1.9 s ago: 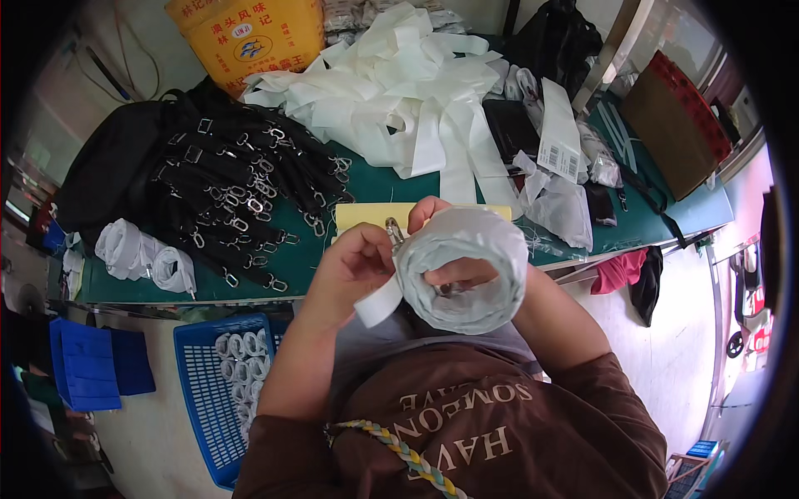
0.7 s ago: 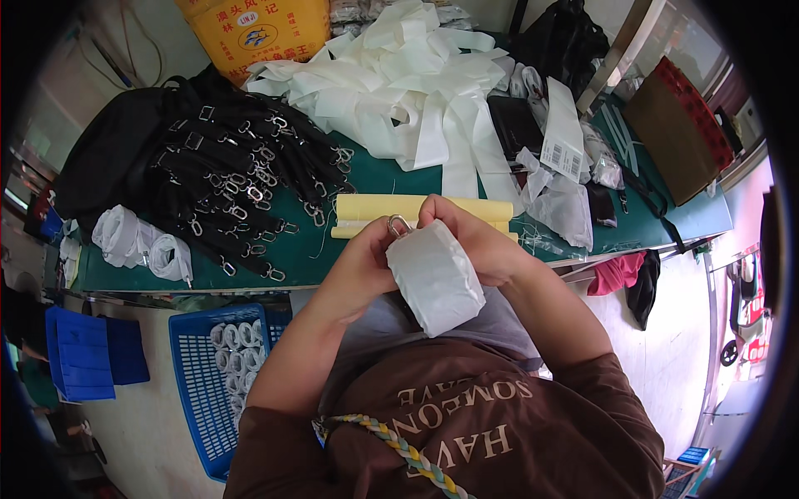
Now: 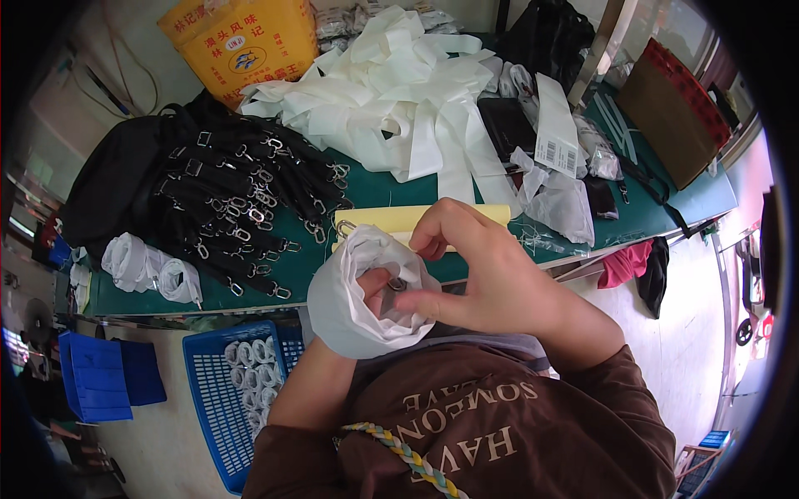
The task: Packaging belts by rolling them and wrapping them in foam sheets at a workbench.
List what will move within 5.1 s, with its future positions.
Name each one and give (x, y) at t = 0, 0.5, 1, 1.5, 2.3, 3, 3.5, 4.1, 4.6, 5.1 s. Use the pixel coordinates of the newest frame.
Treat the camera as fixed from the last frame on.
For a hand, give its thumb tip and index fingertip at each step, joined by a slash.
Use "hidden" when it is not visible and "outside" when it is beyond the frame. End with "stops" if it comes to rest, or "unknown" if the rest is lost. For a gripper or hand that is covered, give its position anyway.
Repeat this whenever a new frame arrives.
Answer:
rolled belt in white wrap: (372, 292) (383, 298) (396, 321) (401, 350) (392, 359) (393, 352) (289, 295) (144, 280) stops
black belt with metal clasps: hidden hidden hidden hidden hidden hidden hidden (147, 229) (154, 213) (158, 207)
left hand: (386, 278)/(389, 246) (395, 279)/(399, 240) (405, 288)/(398, 261) (413, 315)/(401, 281) (397, 336)/(401, 319) (401, 314)/(390, 285) (252, 296)/(240, 270) (121, 284)/(114, 292) (155, 198)/(152, 213) (146, 178)/(150, 182)
right hand: (409, 301)/(424, 255) (431, 263)/(432, 251) (418, 278)/(433, 267) (422, 300)/(434, 285) (421, 334)/(421, 312) (419, 321)/(406, 279) (307, 286)/(293, 273) (318, 304)/(308, 295) (336, 343)/(324, 331) (374, 339)/(362, 325)

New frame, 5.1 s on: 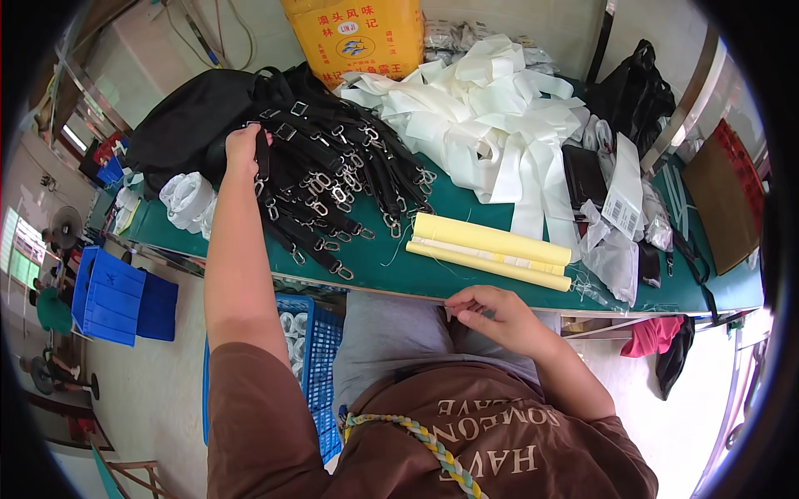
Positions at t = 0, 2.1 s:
black belt with metal clasps: (262, 155) (623, 397)
left hand: (261, 125)/(261, 129) (598, 290)/(592, 270)
right hand: (464, 316)/(454, 304) (731, 410)/(722, 424)

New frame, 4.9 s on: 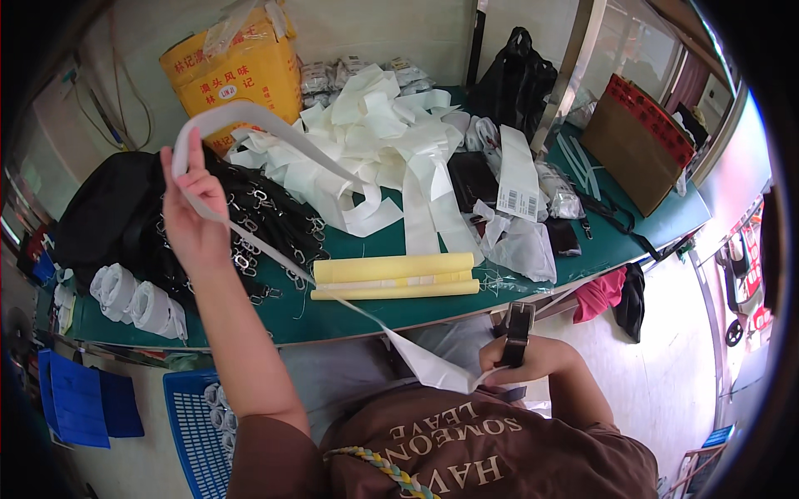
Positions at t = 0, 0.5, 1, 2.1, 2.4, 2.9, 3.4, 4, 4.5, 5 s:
black belt with metal clasps: (517, 336) (514, 296) (492, 271) (458, 299) (466, 307) (475, 266) (449, 267) (465, 264) (457, 266) (455, 260)
long white foam sleeve: (218, 215) (202, 312) (409, 303) (370, 324) (376, 326) (387, 330) (400, 340) (399, 329) stops
left hand: (168, 175)/(166, 146) (176, 278)/(158, 226) (394, 362)/(393, 313) (364, 306)/(352, 284) (366, 309)/(373, 293) (364, 317)/(379, 305) (376, 329)/(392, 322) (380, 322)/(389, 311) (386, 328)/(383, 320) (384, 314)/(387, 309)
right hand: (491, 387)/(494, 381) (482, 329)/(462, 300) (410, 287)/(405, 273) (373, 313)/(396, 306) (375, 321)/(398, 306) (409, 298)/(409, 303) (407, 318)/(407, 317) (405, 308)/(409, 305) (405, 310)/(409, 306) (488, 183)/(476, 225)

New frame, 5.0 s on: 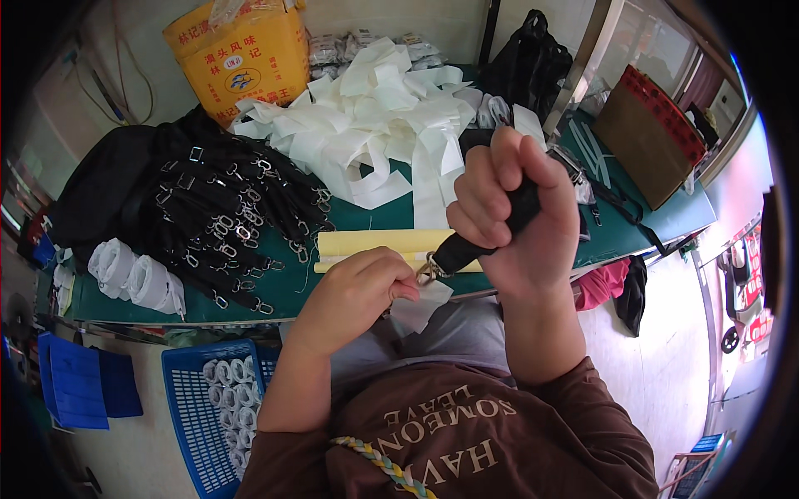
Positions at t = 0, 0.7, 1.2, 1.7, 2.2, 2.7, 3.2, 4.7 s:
black belt with metal clasps: (499, 222) (479, 222) (451, 218) (440, 221) (469, 273) (461, 254) (448, 263) (451, 236)
long white foam sleeve: (419, 306) (415, 303) (402, 303) (396, 312) (390, 330) (394, 338) (389, 339) (394, 361)
left hand: (402, 287)/(406, 280) (406, 296)/(398, 285) (398, 286)/(389, 280) (404, 294)/(428, 291) (407, 333)/(416, 324) (422, 324)/(435, 301) (426, 323)/(440, 307) (424, 355)/(452, 341)
right hand: (538, 138)/(525, 183) (474, 173)/(463, 214) (398, 233)/(395, 246) (384, 264)/(373, 257) (489, 225)/(467, 239) (422, 267)/(421, 271) (405, 310)/(394, 289) (382, 349)/(366, 298)

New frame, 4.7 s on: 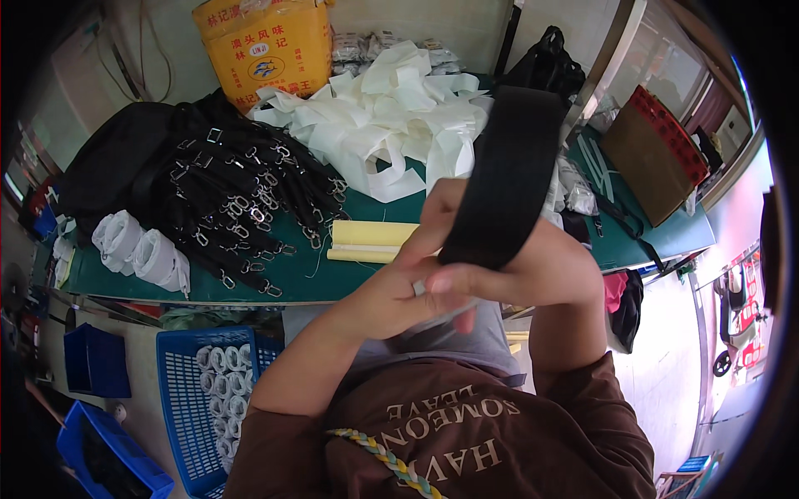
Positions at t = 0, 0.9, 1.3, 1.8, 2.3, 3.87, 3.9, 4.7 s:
black belt with metal clasps: (506, 181) (460, 133) (480, 111) (509, 79) (506, 75) (512, 74) (527, 64) outside
long white foam sleeve: (434, 312) (425, 281) (429, 254) (456, 235) (473, 268) (454, 240) (467, 231) (479, 108)
left hand: (465, 304)/(488, 295) (454, 262)/(470, 254) (473, 237)/(485, 191) (497, 195)/(513, 135) (506, 218)/(526, 205) (426, 174)/(422, 161) (432, 162)/(429, 152) outside
right hand: (443, 278)/(424, 237) (459, 75)/(440, 42) outside (488, 14)/outside outside (540, 0)/outside outside outside

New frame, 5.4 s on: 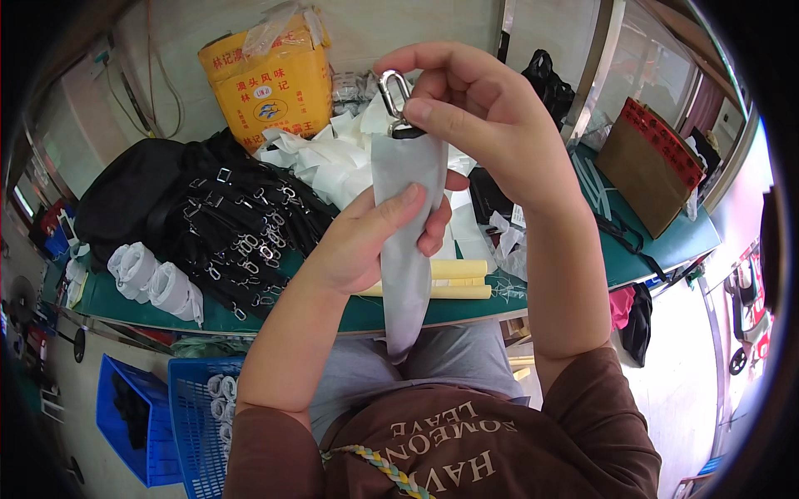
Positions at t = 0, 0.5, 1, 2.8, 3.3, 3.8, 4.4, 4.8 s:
black belt with metal clasps: (402, 119) (419, 162) hidden hidden hidden hidden hidden hidden
long white foam sleeve: (407, 243) (409, 253) (411, 251) (290, 202) (267, 275) (337, 241) (378, 257) (386, 256)
left hand: (412, 178)/(457, 181) (422, 210)/(461, 203) (431, 246)/(449, 237) unknown
right hand: (414, 107)/(400, 80) (429, 155)/(429, 130) (433, 217)/(430, 174) (434, 305)/(408, 350) (476, 347)/(454, 362) (492, 332)/(470, 330) (480, 334)/(451, 323) (464, 353)/(424, 339)

